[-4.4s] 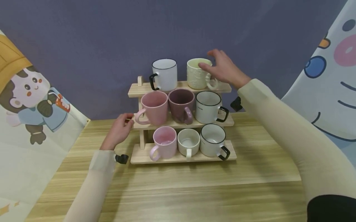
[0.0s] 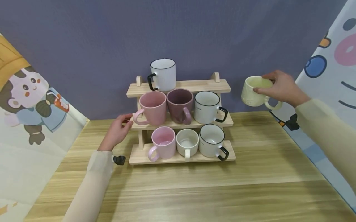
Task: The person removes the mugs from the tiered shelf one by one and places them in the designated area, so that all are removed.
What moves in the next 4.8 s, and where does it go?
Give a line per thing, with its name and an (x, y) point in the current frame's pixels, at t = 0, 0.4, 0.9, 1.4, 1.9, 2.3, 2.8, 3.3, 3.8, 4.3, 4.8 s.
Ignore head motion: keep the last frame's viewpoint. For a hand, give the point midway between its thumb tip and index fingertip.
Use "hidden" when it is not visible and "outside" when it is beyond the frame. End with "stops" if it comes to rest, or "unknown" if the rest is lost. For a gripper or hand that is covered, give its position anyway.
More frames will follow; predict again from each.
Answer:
pale yellow-green mug: (256, 91) (253, 98) (248, 105) (243, 110) (240, 111) (237, 113) (236, 113) stops
right hand: (263, 83) (258, 90) (252, 99) (248, 104) (244, 106) (241, 108) (240, 108) (239, 108) (241, 110) (244, 108) (243, 107)

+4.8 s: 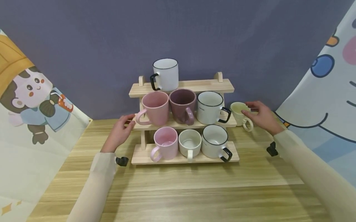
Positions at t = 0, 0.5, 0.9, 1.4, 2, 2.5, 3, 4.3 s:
left hand: (135, 118) (134, 118) (135, 118) (134, 118) (132, 116) (125, 105) (125, 92) (159, 65)
right hand: (247, 108) (237, 110) (233, 112) (232, 114) stops

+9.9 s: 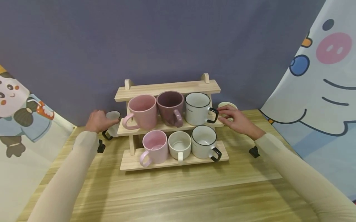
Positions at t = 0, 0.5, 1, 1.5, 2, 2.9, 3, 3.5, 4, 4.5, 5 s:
large dusty pink mug: (143, 112) (143, 112) (143, 112) (143, 112) (143, 112) (143, 112) (143, 112) (141, 112) (129, 110) (106, 118) (94, 134)
left hand: (112, 118) (114, 122) (113, 115) (111, 101) (137, 101) (148, 102) (147, 103) (142, 104) (128, 101) (104, 112) (90, 129)

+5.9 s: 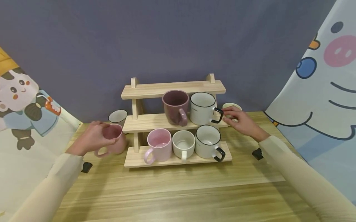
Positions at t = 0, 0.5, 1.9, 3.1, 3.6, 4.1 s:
left hand: (114, 135) (116, 133) (113, 129) (129, 125) stops
right hand: (225, 117) (225, 116) (225, 117) (224, 117) (227, 101) (205, 102)

